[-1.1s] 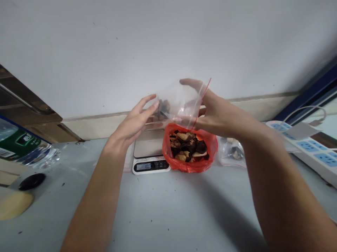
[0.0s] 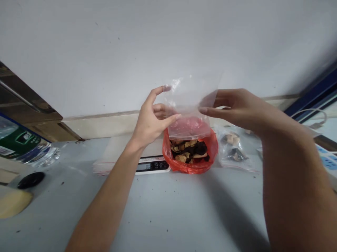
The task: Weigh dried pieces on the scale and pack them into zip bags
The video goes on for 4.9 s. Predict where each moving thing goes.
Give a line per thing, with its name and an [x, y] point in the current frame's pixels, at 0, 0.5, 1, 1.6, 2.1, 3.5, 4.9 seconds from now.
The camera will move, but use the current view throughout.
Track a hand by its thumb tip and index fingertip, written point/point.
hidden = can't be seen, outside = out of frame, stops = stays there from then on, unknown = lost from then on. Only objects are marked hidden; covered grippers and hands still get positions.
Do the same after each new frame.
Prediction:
clear zip bag with red seal: [191, 105] [163, 113] [93, 150] [111, 157] [100, 158] hidden hidden
clear zip bag with red seal: [234, 148] [234, 148] [234, 148] [234, 148] [234, 148] [180, 119] [169, 136]
left hand: [185, 117]/[170, 90] [147, 100]/[143, 95] unknown
right hand: [196, 114]/[200, 114] [178, 123]/[185, 123] [110, 147]/[109, 150] [113, 191]/[111, 179] [178, 144]/[188, 150] [185, 122]/[192, 110] [171, 141]/[180, 139]

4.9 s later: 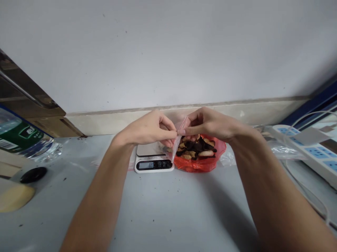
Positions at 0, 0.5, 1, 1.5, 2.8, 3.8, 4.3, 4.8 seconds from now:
clear zip bag with red seal: [175, 134] [173, 133] [188, 110] [191, 117] [177, 111] [108, 153] [114, 152] [116, 154]
left hand: [174, 137]/[175, 145] [175, 122]/[178, 130] [166, 97]/[161, 88] [201, 112]/[187, 103] [163, 92]/[160, 95] [105, 135]/[103, 139] [114, 138]/[118, 140] [125, 145]/[132, 138]
right hand: [177, 140]/[186, 138] [187, 131]/[184, 134] [194, 129]/[184, 101] [207, 123]/[201, 120] [188, 124]/[199, 127] [107, 173]/[113, 172] [119, 171]/[110, 168] [121, 171]/[118, 166]

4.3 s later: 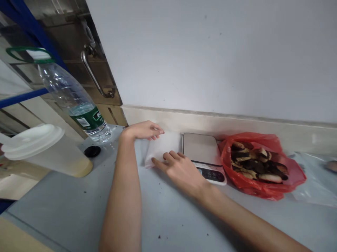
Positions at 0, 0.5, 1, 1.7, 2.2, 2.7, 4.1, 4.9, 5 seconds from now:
clear zip bag with red seal: [163, 147] [163, 149] [173, 149] [173, 149] [173, 149] hidden hidden hidden hidden
clear zip bag with red seal: [331, 168] [331, 168] [331, 168] outside outside [281, 125] [244, 144] [250, 145] [248, 140]
left hand: [167, 133]/[163, 135] [173, 142]/[173, 136] [200, 137]/[199, 127] [285, 169]/[277, 170] [308, 135]/[294, 116] [247, 101]/[236, 106] [238, 140]/[239, 147] [262, 129]/[254, 140] [258, 112]/[245, 123]
right hand: [163, 166]/[153, 161] [165, 167]/[160, 161] [240, 144]/[225, 144] [332, 172]/outside outside [318, 127]/[297, 143] [267, 142]/[276, 152] [242, 149]/[235, 143] [241, 152]/[229, 134]

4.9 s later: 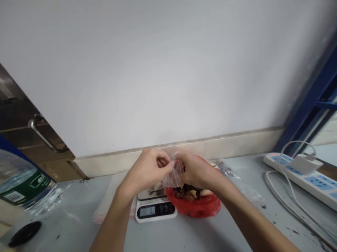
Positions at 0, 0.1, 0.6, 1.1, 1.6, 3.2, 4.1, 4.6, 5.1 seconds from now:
clear zip bag with red seal: [168, 176] [166, 173] [169, 159] [183, 165] [178, 152] [125, 195] [115, 196] stops
clear zip bag with red seal: [234, 179] [234, 179] [234, 179] [234, 179] [234, 179] [234, 179] [234, 179] [233, 184] [225, 178]
left hand: [171, 162]/[171, 172] [166, 150]/[166, 157] [158, 145]/[150, 134] [187, 150]/[177, 130] [174, 139]/[172, 136] [131, 186]/[132, 170] [176, 156]/[173, 160] [157, 165]/[159, 168] [177, 158]/[177, 167]
right hand: [177, 178]/[172, 173] [174, 181]/[166, 166] [188, 169]/[180, 154] [201, 168]/[196, 158] [193, 164]/[194, 163] [126, 251]/outside [224, 169]/[224, 171] [226, 182]/[233, 174] unknown

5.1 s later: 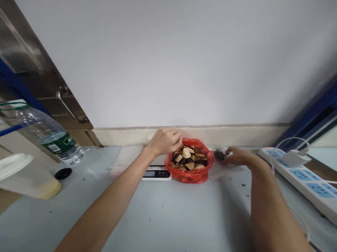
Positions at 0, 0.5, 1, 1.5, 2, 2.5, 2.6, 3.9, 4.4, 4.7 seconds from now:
clear zip bag with red seal: [215, 156] [203, 143] [176, 139] [174, 149] [175, 148] [171, 151] [167, 149] [178, 133] [190, 127] [196, 126]
left hand: [177, 137]/[176, 145] [175, 132]/[176, 126] [161, 128]/[159, 126] [178, 150]/[179, 155] [178, 150]/[178, 157] [173, 154]/[174, 159] [170, 152]/[171, 156] [166, 122]/[159, 120] [192, 122]/[186, 126] [197, 119]/[191, 121]

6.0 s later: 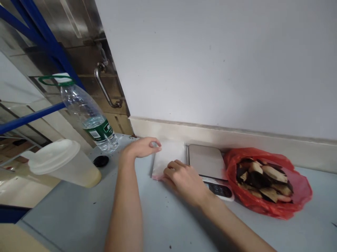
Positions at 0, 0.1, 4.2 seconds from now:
clear zip bag with red seal: [170, 157] [170, 158] [184, 177]
left hand: [162, 148]/[160, 147] [166, 152]/[167, 147] [220, 172]/[207, 147]

